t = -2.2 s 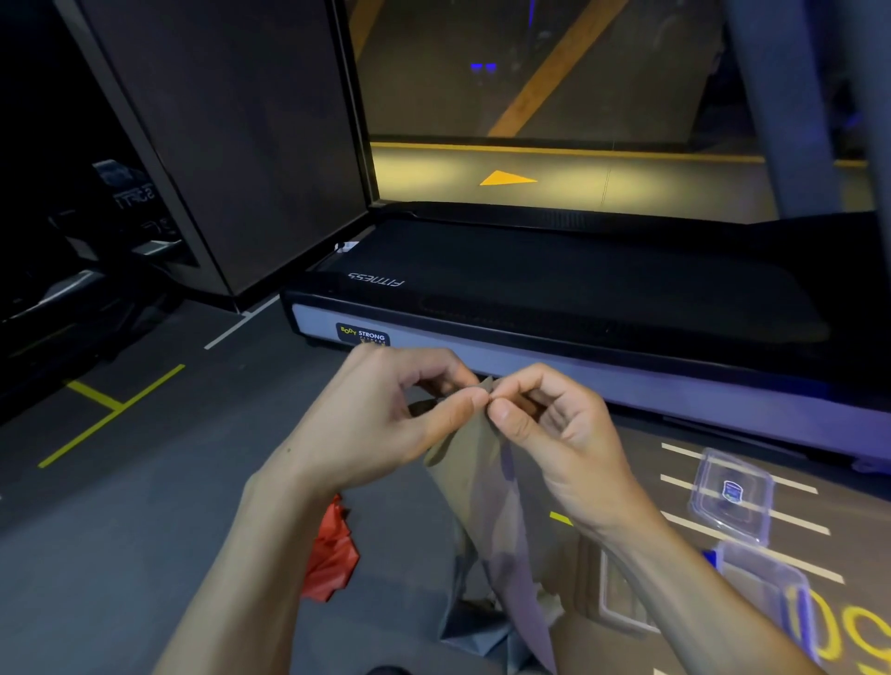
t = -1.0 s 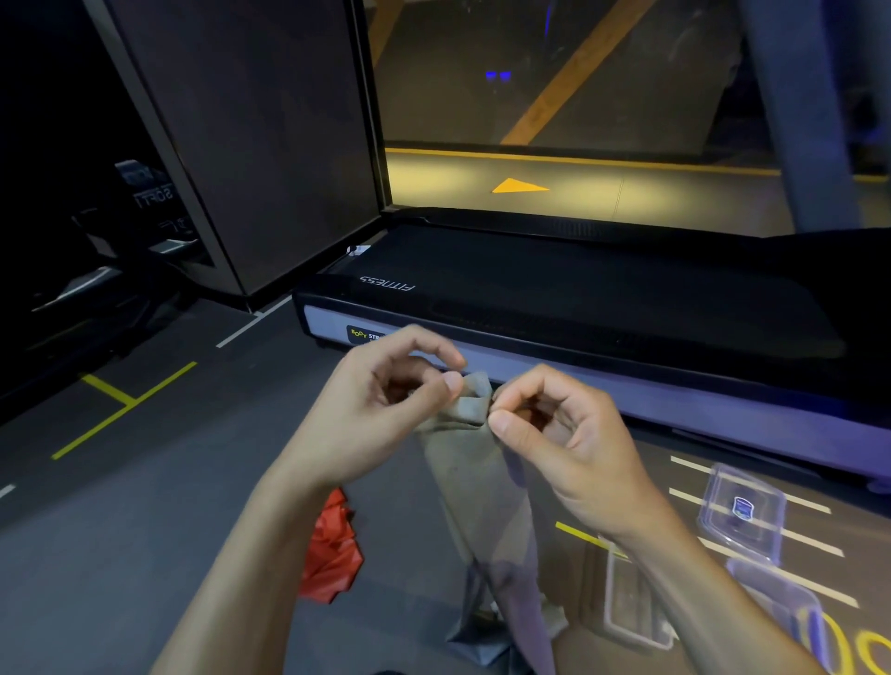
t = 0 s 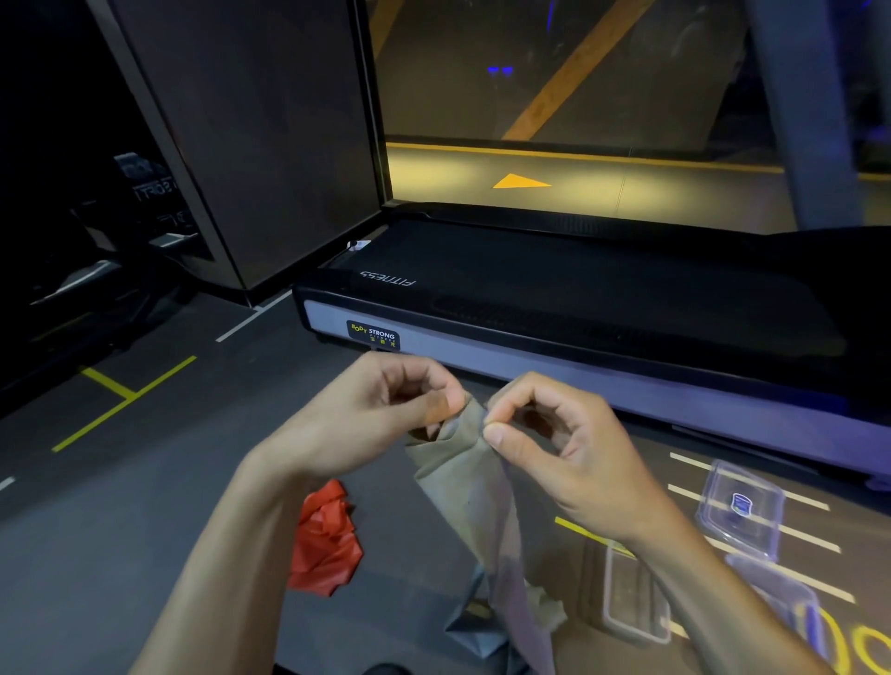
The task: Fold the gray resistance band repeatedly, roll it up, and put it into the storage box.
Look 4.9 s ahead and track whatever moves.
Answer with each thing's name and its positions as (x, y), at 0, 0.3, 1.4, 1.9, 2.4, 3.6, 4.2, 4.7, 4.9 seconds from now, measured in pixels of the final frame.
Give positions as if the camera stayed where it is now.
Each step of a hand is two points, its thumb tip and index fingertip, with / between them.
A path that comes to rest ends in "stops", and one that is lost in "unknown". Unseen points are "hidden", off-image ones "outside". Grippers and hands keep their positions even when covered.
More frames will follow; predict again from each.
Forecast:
gray resistance band: (484, 512) (485, 516) (487, 518) (485, 519) (490, 507) (504, 503) (505, 503) (513, 505) (515, 507)
left hand: (458, 398)/(455, 419) (463, 396)/(459, 423) (467, 404)/(465, 426) (473, 413)/(468, 428) (470, 399)/(467, 408) (498, 412)/(487, 399) (494, 402)/(490, 401) (495, 395)/(498, 386) (496, 399)/(505, 387)
right hand: (489, 428)/(492, 429) (488, 428)/(494, 432) (484, 432)/(491, 434) (487, 431)/(490, 433) (489, 418)/(496, 420) (504, 390)/(514, 398) (502, 391)/(511, 398) (511, 396)/(524, 402) (513, 397)/(529, 405)

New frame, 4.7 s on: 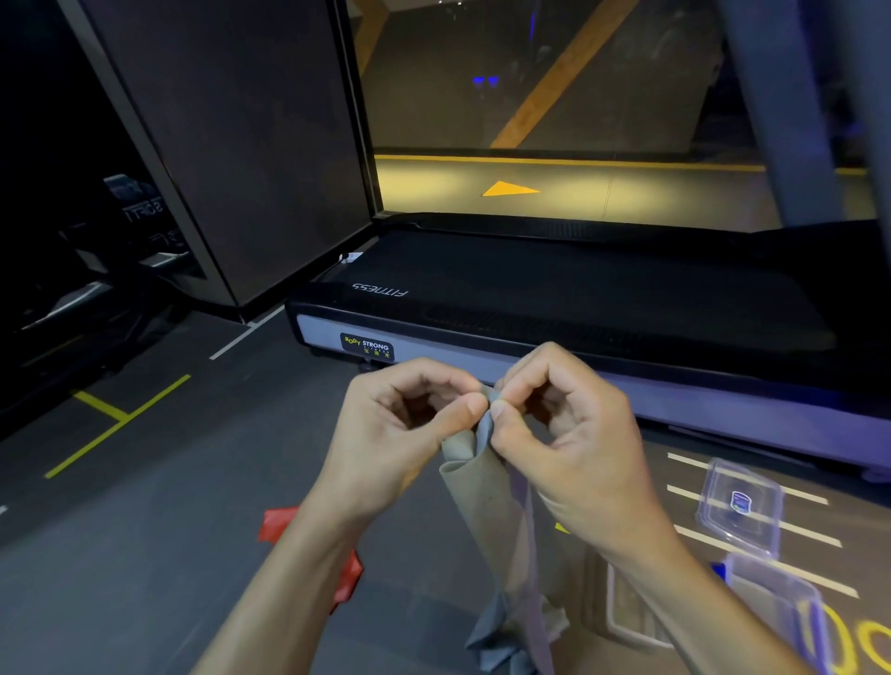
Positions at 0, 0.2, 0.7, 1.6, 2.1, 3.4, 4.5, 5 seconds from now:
gray resistance band: (500, 518) (503, 519) (501, 517) (498, 515) (495, 514) (460, 537) (480, 515) (496, 484)
left hand: (479, 406)/(482, 398) (481, 410)/(488, 398) (484, 398)/(481, 401) (479, 396)/(476, 403) (471, 396)/(471, 404) (468, 436)/(461, 434) (440, 367)/(487, 386) (465, 385)/(467, 354)
right hand: (495, 407)/(508, 412) (497, 408)/(512, 416) (499, 407)/(513, 418) (495, 408)/(503, 411) (511, 411)/(512, 411) (473, 433)/(476, 426) (495, 386)/(497, 388) (522, 340)/(526, 342)

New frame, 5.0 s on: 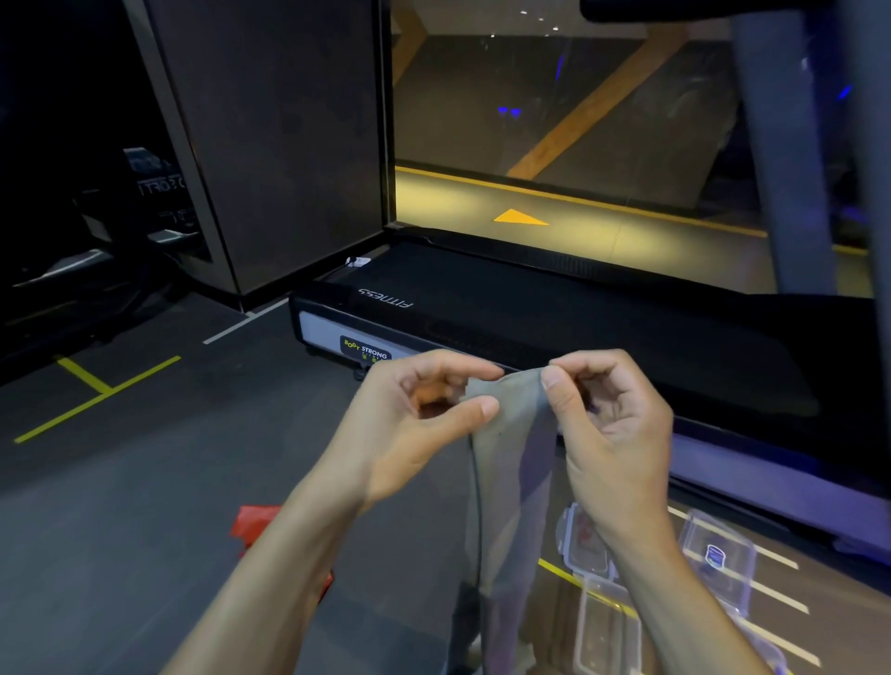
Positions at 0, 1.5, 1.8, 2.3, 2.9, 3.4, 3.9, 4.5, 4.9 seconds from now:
gray resistance band: (510, 508) (671, 322) (633, 276) (625, 240) (629, 248) (644, 237) (642, 264) (636, 283) (609, 298)

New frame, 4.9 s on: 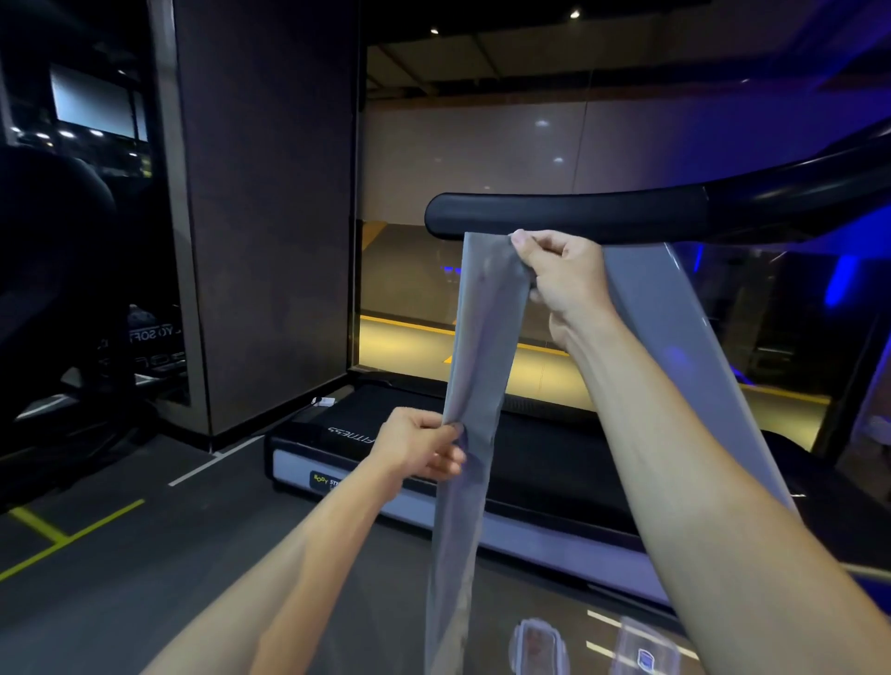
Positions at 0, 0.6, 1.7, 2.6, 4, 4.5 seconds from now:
gray resistance band: (472, 438) (450, 528) (450, 485) (454, 450) (450, 446) (456, 442)
left hand: (460, 428)/(461, 442) (420, 444)/(443, 428) (398, 409)/(420, 402) (439, 481)/(433, 486) (428, 477)/(429, 465) (425, 465)/(423, 468)
right hand: (514, 236)/(507, 243) (464, 526)/(472, 513) (457, 402)/(451, 406) (459, 361)/(454, 363) (451, 354)/(446, 358) (474, 350)/(466, 356)

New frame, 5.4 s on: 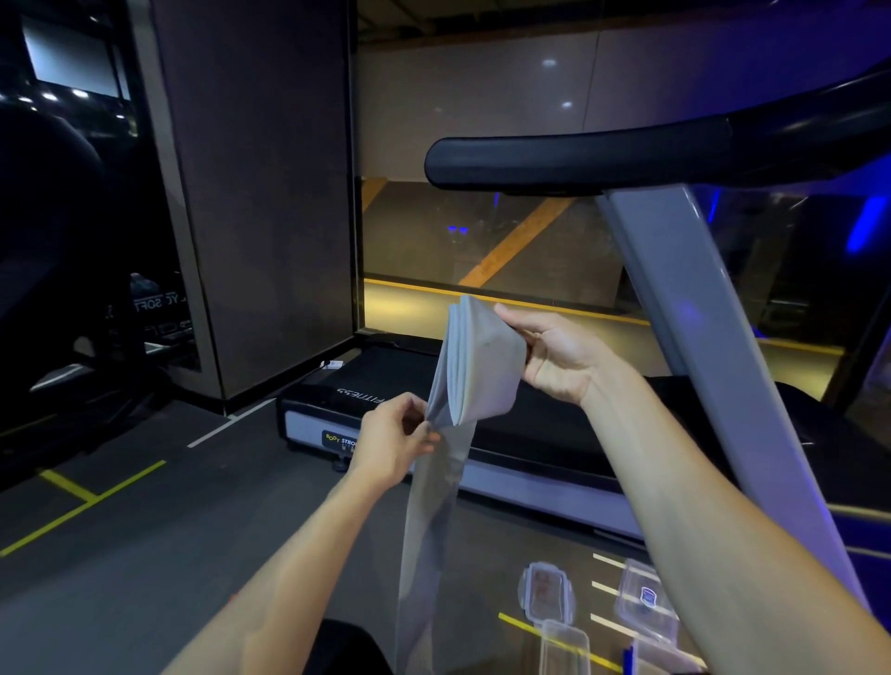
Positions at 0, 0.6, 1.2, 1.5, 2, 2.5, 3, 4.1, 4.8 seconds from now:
gray resistance band: (466, 404) (474, 397) (482, 408) (489, 412) (500, 416) (499, 433) (469, 543) (457, 490) (438, 451)
left hand: (424, 427)/(429, 425) (435, 430)/(446, 424) (433, 431)/(430, 430) (445, 455)/(446, 454) (446, 441)/(445, 440) (433, 446)/(433, 444) (407, 415)/(419, 402) (446, 434)/(454, 423) (406, 471)/(411, 447)
right hand: (491, 308)/(479, 315) (499, 304)/(484, 311) (513, 325)/(493, 329) (525, 327)/(504, 331) (545, 344)/(522, 348) (539, 373)/(517, 374) (485, 556)/(470, 559) (462, 427)/(455, 436) (443, 385)/(444, 387)

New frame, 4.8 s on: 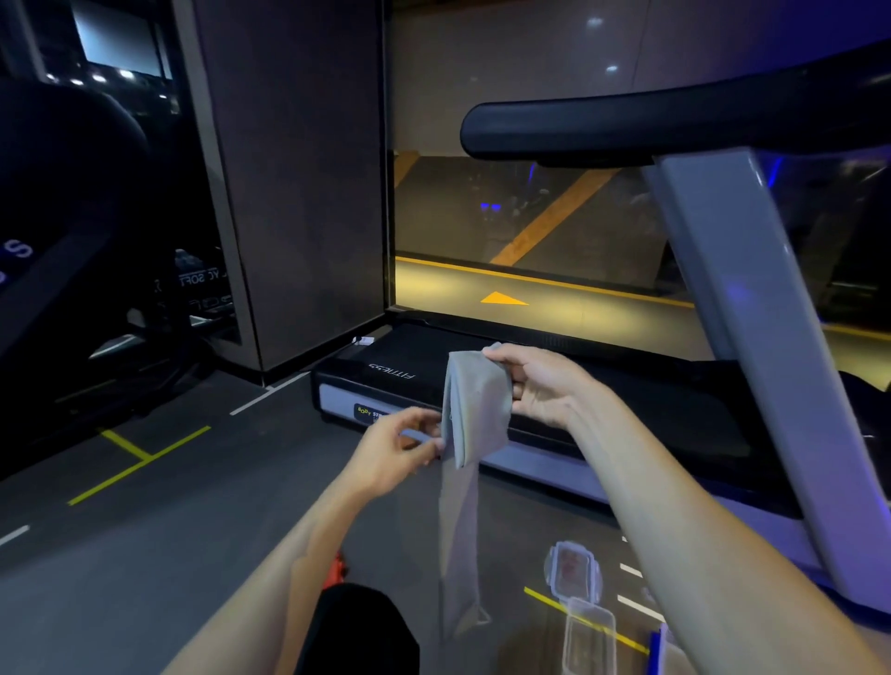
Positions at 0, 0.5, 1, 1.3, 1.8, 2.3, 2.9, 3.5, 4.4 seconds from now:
gray resistance band: (472, 425) (485, 398) (473, 392) (468, 387) (472, 380) (480, 383) (499, 385) (495, 387) (475, 493)
left hand: (439, 443)/(444, 420) (459, 427)/(450, 430) (459, 429)/(459, 431) (449, 424)/(447, 421) (456, 429)/(445, 398) (450, 437)/(440, 431) (459, 443)/(445, 449) (435, 433)/(440, 438) (452, 445)/(472, 430)
right hand: (479, 358)/(480, 359) (495, 328)/(493, 331) (479, 324)/(477, 325) (474, 317)/(477, 320) (482, 309)/(488, 312) (499, 310)/(506, 311) (522, 314)/(530, 315) (523, 321)/(527, 322) (488, 444)/(485, 444)

